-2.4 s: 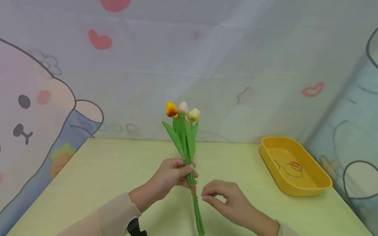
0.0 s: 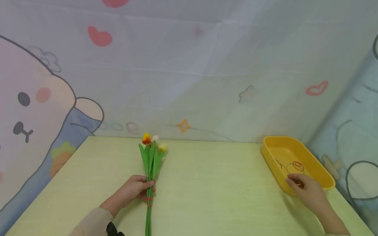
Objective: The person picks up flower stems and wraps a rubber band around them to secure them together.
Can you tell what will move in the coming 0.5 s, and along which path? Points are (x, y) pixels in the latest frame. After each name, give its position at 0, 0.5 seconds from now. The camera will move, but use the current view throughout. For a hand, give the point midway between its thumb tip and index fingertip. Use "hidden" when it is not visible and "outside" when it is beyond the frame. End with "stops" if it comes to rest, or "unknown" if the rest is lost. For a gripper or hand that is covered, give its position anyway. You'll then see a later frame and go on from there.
bouquet of artificial tulips: (151, 178) (143, 180)

